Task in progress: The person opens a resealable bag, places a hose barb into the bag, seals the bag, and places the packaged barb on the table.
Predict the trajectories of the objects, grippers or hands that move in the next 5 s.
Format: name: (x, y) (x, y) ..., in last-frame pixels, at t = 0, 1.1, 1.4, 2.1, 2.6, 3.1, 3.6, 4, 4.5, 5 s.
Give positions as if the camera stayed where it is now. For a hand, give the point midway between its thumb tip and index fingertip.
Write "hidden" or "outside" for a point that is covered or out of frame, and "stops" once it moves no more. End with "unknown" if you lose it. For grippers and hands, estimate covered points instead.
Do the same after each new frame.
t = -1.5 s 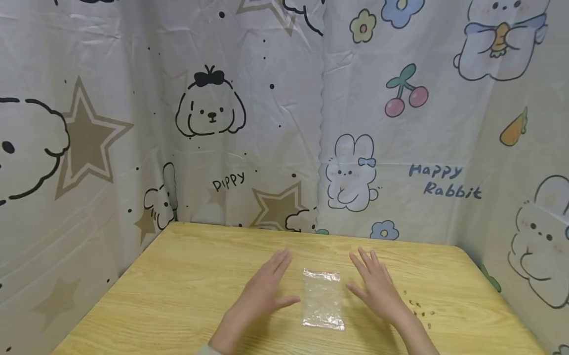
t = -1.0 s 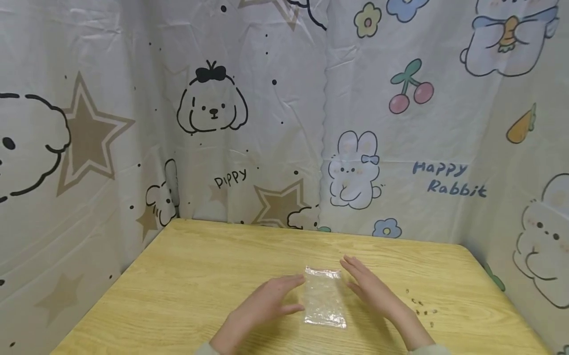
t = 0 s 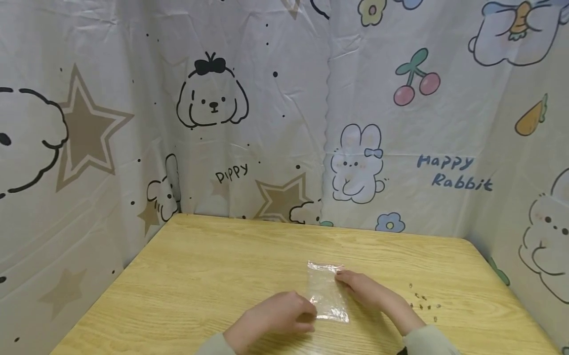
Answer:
left hand: (311, 322) (296, 308) (294, 299) (290, 288) (290, 285) (290, 283) (290, 280) (305, 286) (327, 299) (333, 306)
right hand: (337, 279) (345, 288) (348, 293) (347, 307) (344, 315) (341, 317) (340, 309) (349, 295) (353, 284) (349, 283)

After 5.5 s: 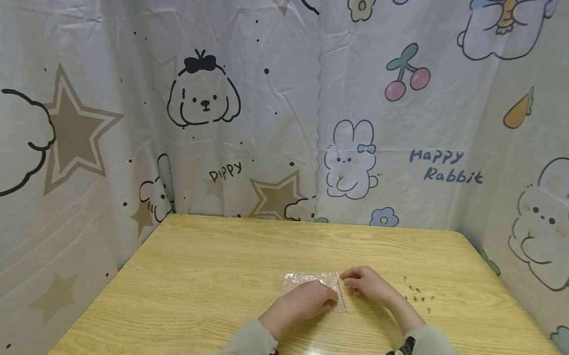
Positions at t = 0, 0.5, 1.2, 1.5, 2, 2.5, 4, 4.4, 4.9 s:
left hand: (330, 304) (331, 303) (332, 294) (334, 296) (335, 295) (335, 296) (331, 297) (323, 293) (316, 285)

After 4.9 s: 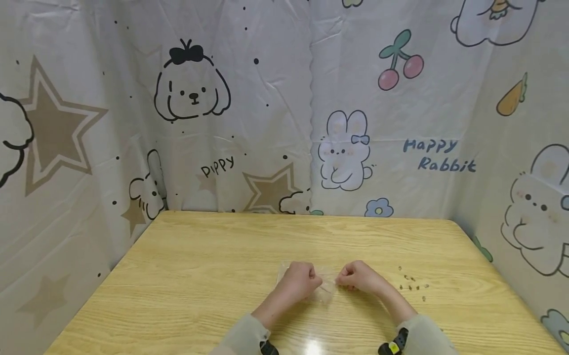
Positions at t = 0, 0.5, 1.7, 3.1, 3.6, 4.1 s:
left hand: (312, 278) (307, 280) (323, 269) (332, 289) (331, 281) (329, 280)

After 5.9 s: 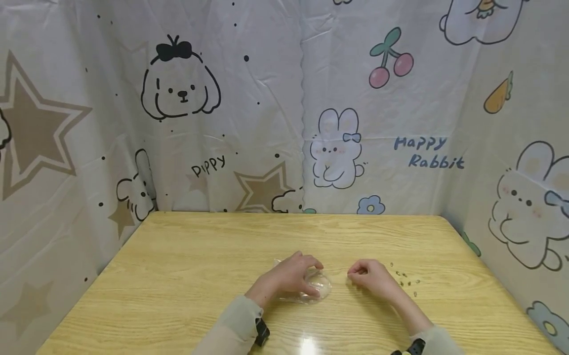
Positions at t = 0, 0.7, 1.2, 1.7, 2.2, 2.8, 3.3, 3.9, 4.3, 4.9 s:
small metal hose barb: (395, 295) (395, 295) (395, 295) (394, 294) (393, 293) (381, 288) (363, 284) (336, 281) (324, 281) (321, 286)
right hand: (346, 273) (378, 279) (392, 289) (391, 291) (391, 292) (378, 287) (361, 283) (336, 278) (325, 279) (322, 280)

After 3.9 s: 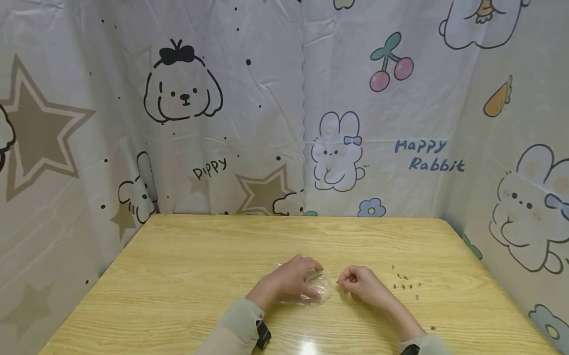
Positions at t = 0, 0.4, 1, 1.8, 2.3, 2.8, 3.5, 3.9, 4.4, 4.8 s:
small metal hose barb: (338, 283) (326, 283) (322, 288) stops
small metal hose barb: (417, 297) (417, 297) (417, 297) (417, 297) (417, 297) (417, 297) (414, 296) (414, 295) (406, 287) (389, 284)
right hand: (337, 281) (327, 281) (324, 282) (364, 286) (398, 292) (413, 296) (412, 294) (412, 293) (404, 287) (386, 283)

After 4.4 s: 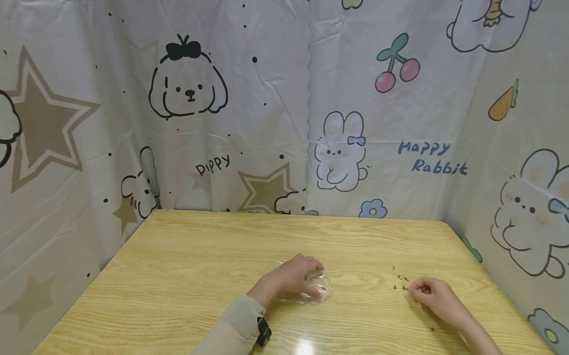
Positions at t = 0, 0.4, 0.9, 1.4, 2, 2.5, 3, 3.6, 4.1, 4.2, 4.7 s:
small metal hose barb: (407, 288) (390, 284) (364, 280) (341, 280) (327, 285) stops
right hand: (405, 288) (387, 283) (363, 278) (341, 278) (326, 282) (327, 282) (354, 280) (388, 281) stops

